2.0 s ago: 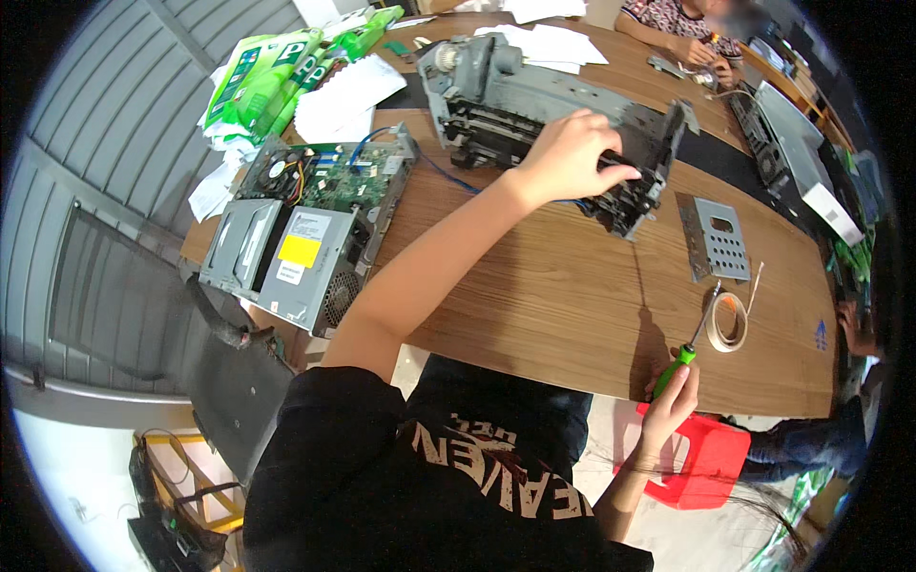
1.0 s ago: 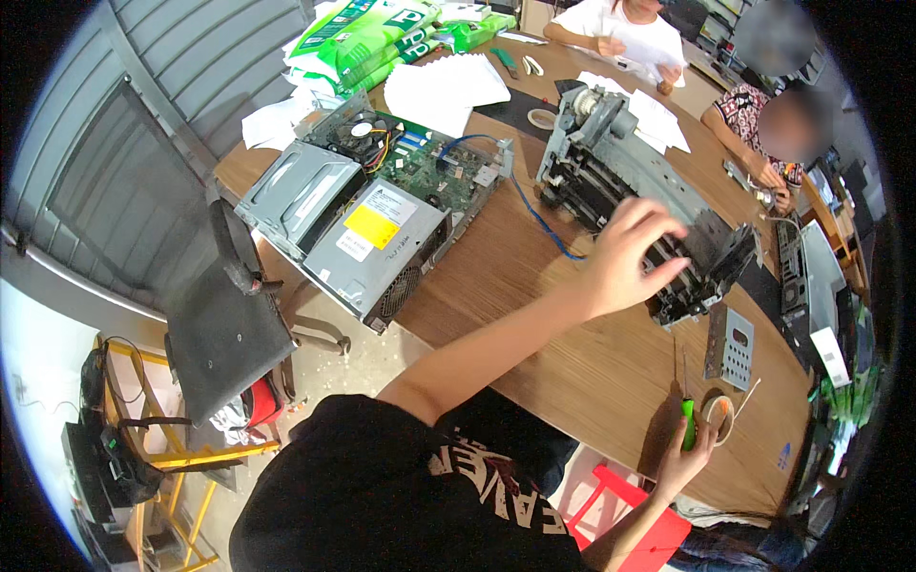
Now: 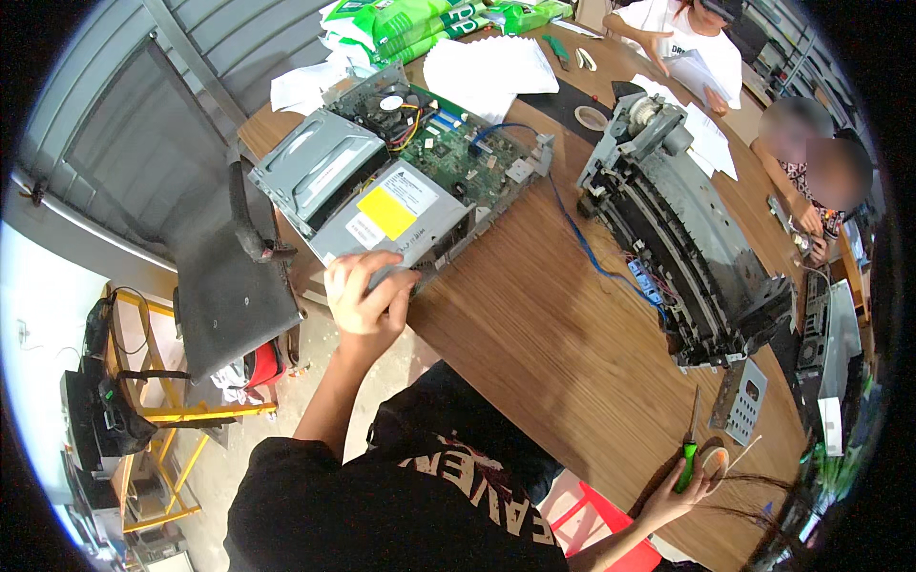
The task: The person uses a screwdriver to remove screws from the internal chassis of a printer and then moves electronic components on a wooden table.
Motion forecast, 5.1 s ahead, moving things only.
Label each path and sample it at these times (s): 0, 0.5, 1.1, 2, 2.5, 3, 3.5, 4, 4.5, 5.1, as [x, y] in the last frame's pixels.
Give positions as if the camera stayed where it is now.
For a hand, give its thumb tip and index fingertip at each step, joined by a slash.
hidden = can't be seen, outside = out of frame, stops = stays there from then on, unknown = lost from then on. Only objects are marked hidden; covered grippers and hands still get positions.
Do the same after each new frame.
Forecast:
gray and black printer chassis assembly: [680, 236] [680, 236] [680, 236] [680, 236] [680, 236] [680, 236] [680, 236] [680, 236] [681, 229] [646, 186]
open desktop computer case: [396, 179] [384, 146] [387, 156] [374, 161] [365, 163] [364, 170] [356, 153] [350, 138] stops
left hand: [403, 281]/[408, 278] [386, 221]/[388, 213] [295, 138]/[280, 128] [274, 132]/[257, 137] [259, 117]/[271, 121] [243, 146]/[257, 145] [241, 132]/[251, 134] [273, 196]/[278, 181] [579, 178]/[578, 148] [556, 160]/[542, 123]
right hand: [686, 462]/[698, 459] [687, 463]/[698, 460] [691, 458]/[706, 453] [368, 279]/[406, 210] [354, 266]/[399, 218] [376, 260]/[407, 208] [367, 245]/[391, 193] [591, 358]/[616, 318] [755, 336]/[765, 326] [738, 271]/[743, 266]

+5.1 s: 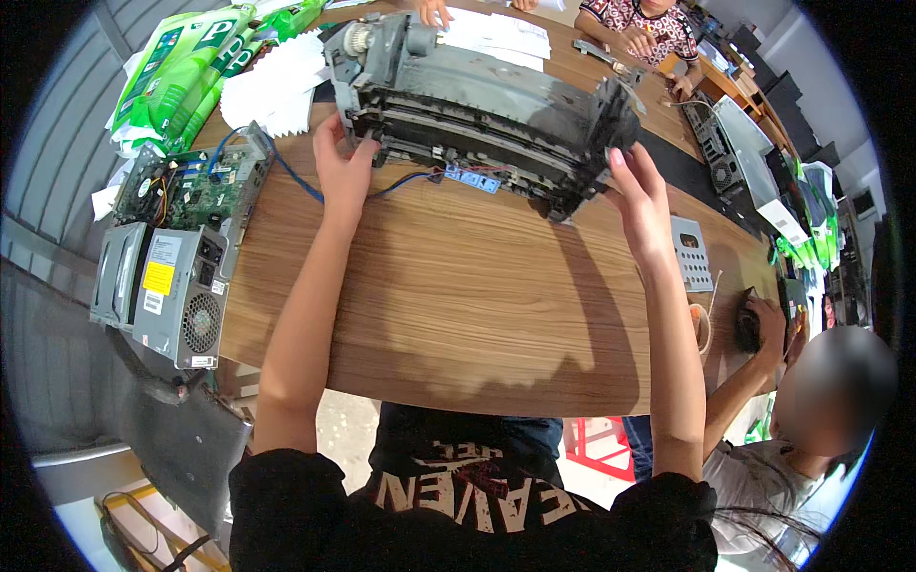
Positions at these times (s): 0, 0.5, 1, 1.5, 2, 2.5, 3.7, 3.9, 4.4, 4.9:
gray and black printer chassis assembly: [479, 114] [421, 101] [394, 89] stops
green-handled screwdriver: [663, 329] [663, 329] [663, 329] [661, 323] [654, 327] [653, 328] [660, 333] [674, 322] [587, 222] [571, 244]
perforated metal drive bracket: [690, 255] [690, 255] [690, 255] [690, 255] [679, 253] [750, 89] [462, 71] stops
left hand: [375, 141]/[345, 113] [362, 143]/[313, 108] [415, 163]/[414, 141] [569, 251]/[588, 238] [685, 293]/[686, 244] [728, 134]/[766, 38] [563, 308]/[585, 282] [586, 344]/[619, 295] [587, 241]/[589, 222] [574, 245]/[573, 227]
right hand: [618, 148]/[620, 139] [551, 113]/[560, 95] [639, 289]/[630, 286] [656, 357]/[676, 347] [663, 357]/[674, 346] [661, 358]/[673, 348] [667, 364]/[685, 355] [683, 331]/[710, 315] [608, 227]/[646, 185] [588, 240]/[627, 193]

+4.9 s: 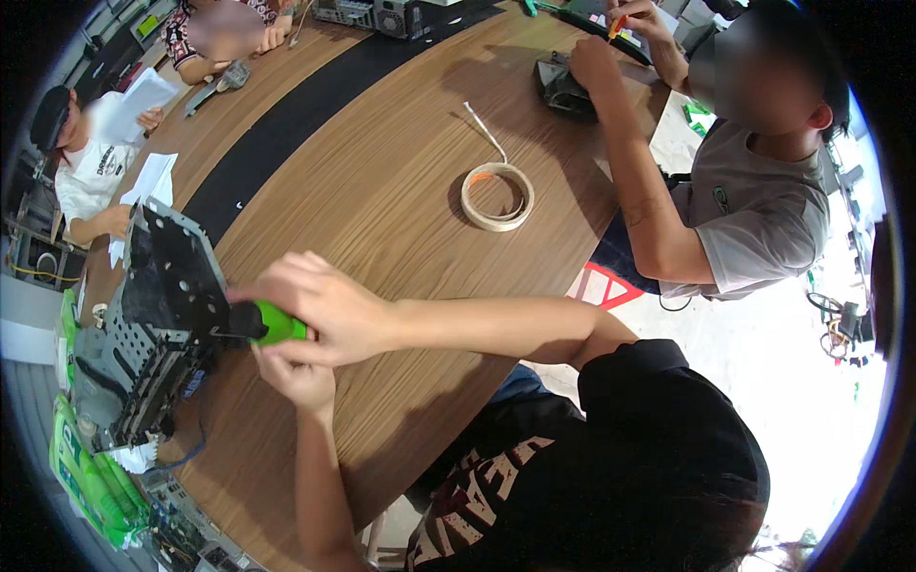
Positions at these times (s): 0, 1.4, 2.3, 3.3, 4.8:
green-handled screwdriver: [296, 330] [288, 287] [310, 334] [282, 313] [301, 297]
left hand: [301, 324]/[285, 312] [325, 322]/[298, 317] [313, 313]/[297, 308] [335, 313]/[314, 305] [327, 317]/[319, 306]
right hand: [274, 352]/[238, 288] [275, 307]/[262, 225] [287, 360]/[261, 308] [284, 338]/[263, 290] [284, 326]/[253, 257]

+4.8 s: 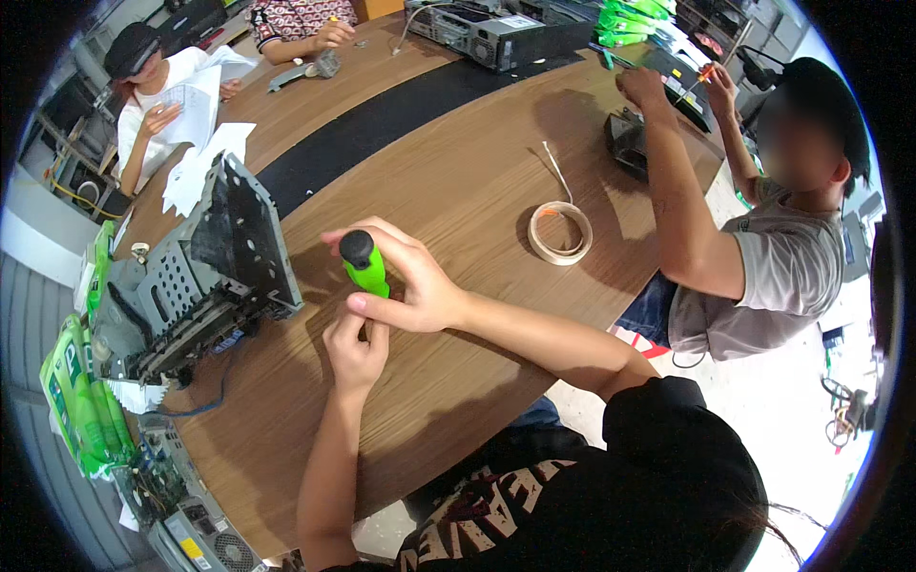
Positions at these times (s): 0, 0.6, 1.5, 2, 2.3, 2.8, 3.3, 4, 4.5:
green-handled screwdriver: [372, 282] [377, 295] [347, 281] [346, 311] [355, 288] [336, 284] [357, 310] [328, 272] [353, 270]
left hand: [383, 309]/[379, 296] [383, 319]/[376, 306] [363, 301]/[356, 293] [361, 308]/[355, 310] [356, 302]/[353, 301] [355, 296]/[344, 281] [362, 297]/[348, 287] [351, 289]/[344, 276] [368, 290]/[357, 284]
right hand: [352, 303]/[339, 234] [338, 330]/[368, 265] [344, 298]/[330, 244] [352, 330]/[328, 290] [336, 309]/[338, 249] [341, 303]/[323, 238] [343, 330]/[323, 257] [352, 275]/[348, 242] [345, 296]/[347, 263]

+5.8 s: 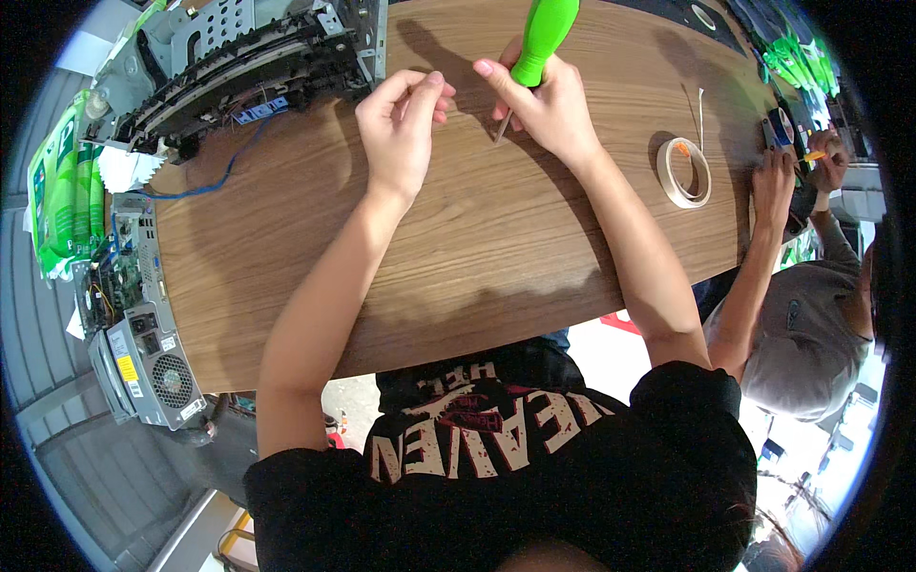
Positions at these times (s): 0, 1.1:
green-handled screwdriver: [530, 67] [595, 120]
left hand: [436, 78]/[447, 90] [463, 57]/[469, 79]
right hand: [475, 70]/[492, 77] [536, 131]/[558, 122]

